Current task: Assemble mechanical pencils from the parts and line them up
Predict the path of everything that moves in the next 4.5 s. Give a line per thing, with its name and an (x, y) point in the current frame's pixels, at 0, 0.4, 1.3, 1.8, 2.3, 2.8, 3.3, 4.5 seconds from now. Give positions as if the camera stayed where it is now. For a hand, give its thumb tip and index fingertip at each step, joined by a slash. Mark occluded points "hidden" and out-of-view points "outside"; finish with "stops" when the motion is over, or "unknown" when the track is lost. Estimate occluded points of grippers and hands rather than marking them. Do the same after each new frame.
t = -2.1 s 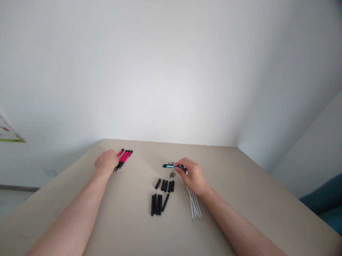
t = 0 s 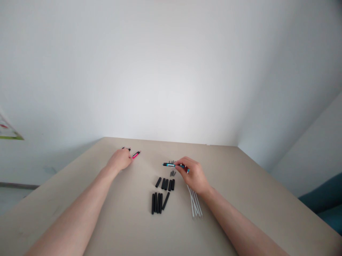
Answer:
blue pencil barrel: (170, 165) (171, 165) (171, 165) (171, 166) (171, 165) (171, 166) (171, 165) (161, 165)
pink mechanical pencil: (133, 158) (130, 156) (129, 156) (127, 159) (129, 157) (129, 156) hidden (126, 159)
pink mechanical pencil: hidden (125, 149) (125, 150) (123, 152) (125, 151) (125, 151) hidden (118, 157)
left hand: (132, 159)/(130, 163) (127, 156)/(126, 157) (127, 157)/(124, 156) (128, 153)/(118, 153) (131, 156)/(124, 157) (130, 156)/(122, 156) unknown

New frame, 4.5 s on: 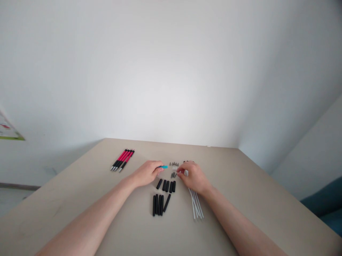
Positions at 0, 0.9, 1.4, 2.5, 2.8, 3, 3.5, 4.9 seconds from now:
white lead tube: (192, 203) (187, 194) (178, 178) (194, 169) (181, 171) (180, 171) (180, 173) (172, 163)
left hand: (164, 168)/(163, 174) (166, 173)/(171, 173) (170, 175)/(172, 176) (169, 171)/(173, 170) (169, 172)/(174, 169) (170, 174)/(174, 172) (170, 175)/(172, 176) (163, 163)/(162, 168)
right hand: (179, 173)/(177, 174) (179, 177)/(179, 181) (174, 174)/(173, 177) (181, 168)/(181, 169) (177, 168)/(177, 169) (175, 170)/(174, 171) (174, 171)/(170, 167) (182, 163)/(181, 167)

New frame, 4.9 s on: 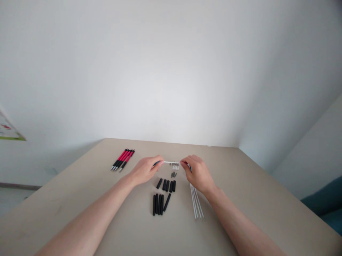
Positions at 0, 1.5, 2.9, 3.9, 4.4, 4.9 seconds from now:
blue pencil barrel: (157, 164) (158, 164) (158, 168) (160, 171) (158, 167) (156, 168)
white lead tube: (172, 163) (164, 162) (165, 168) (166, 171) (165, 167) (163, 168)
left hand: (163, 163)/(162, 168) (163, 162)/(162, 168) (164, 168)/(162, 174) (166, 171)/(164, 176) (164, 167)/(162, 172) (164, 168)/(161, 174)
right hand: (182, 163)/(181, 166) (180, 169)/(178, 171) (181, 174)/(179, 176) (175, 170)/(173, 171) (182, 186)/(176, 185) (183, 186)/(179, 187)

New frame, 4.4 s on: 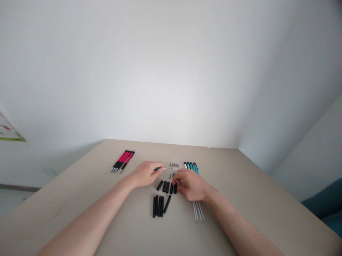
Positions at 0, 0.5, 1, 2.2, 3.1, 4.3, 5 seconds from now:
short black grip sleeve: (175, 188) (176, 191) (178, 171) (181, 177) (183, 193) stops
long black barrel tube: (167, 204) (167, 204) (167, 204) (167, 204) (167, 204) (167, 204) (175, 169)
right hand: (181, 188)/(175, 187) (182, 188)/(178, 189) (184, 172)/(179, 172) (187, 178)/(180, 178) (176, 174)/(175, 176) (175, 177)/(171, 176) (178, 173)/(176, 174)

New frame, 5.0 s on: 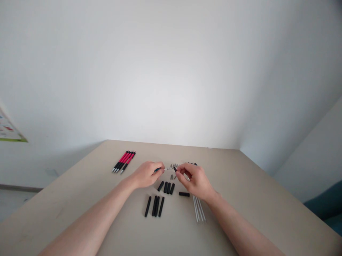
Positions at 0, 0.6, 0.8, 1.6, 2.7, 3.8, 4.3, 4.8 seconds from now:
long black barrel tube: (176, 170) (182, 167) (179, 167) (172, 173) stops
right hand: (179, 174)/(177, 175) (182, 167)/(181, 166) (181, 167)/(179, 167) (174, 173)/(174, 177) (176, 170)/(183, 183) stops

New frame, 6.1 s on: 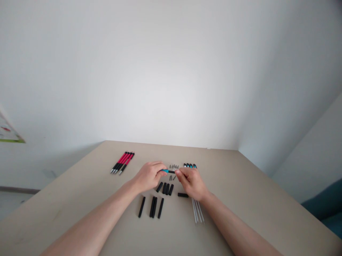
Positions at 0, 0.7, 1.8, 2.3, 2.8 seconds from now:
short black grip sleeve: (183, 195) (183, 195) (180, 166) (179, 166) (177, 168)
long black barrel tube: (174, 172) (171, 174) (168, 167) stops
right hand: (176, 171)/(182, 183) (174, 173)/(179, 183) (183, 164)/(181, 165) (184, 166)/(181, 164) (181, 168)/(178, 167)

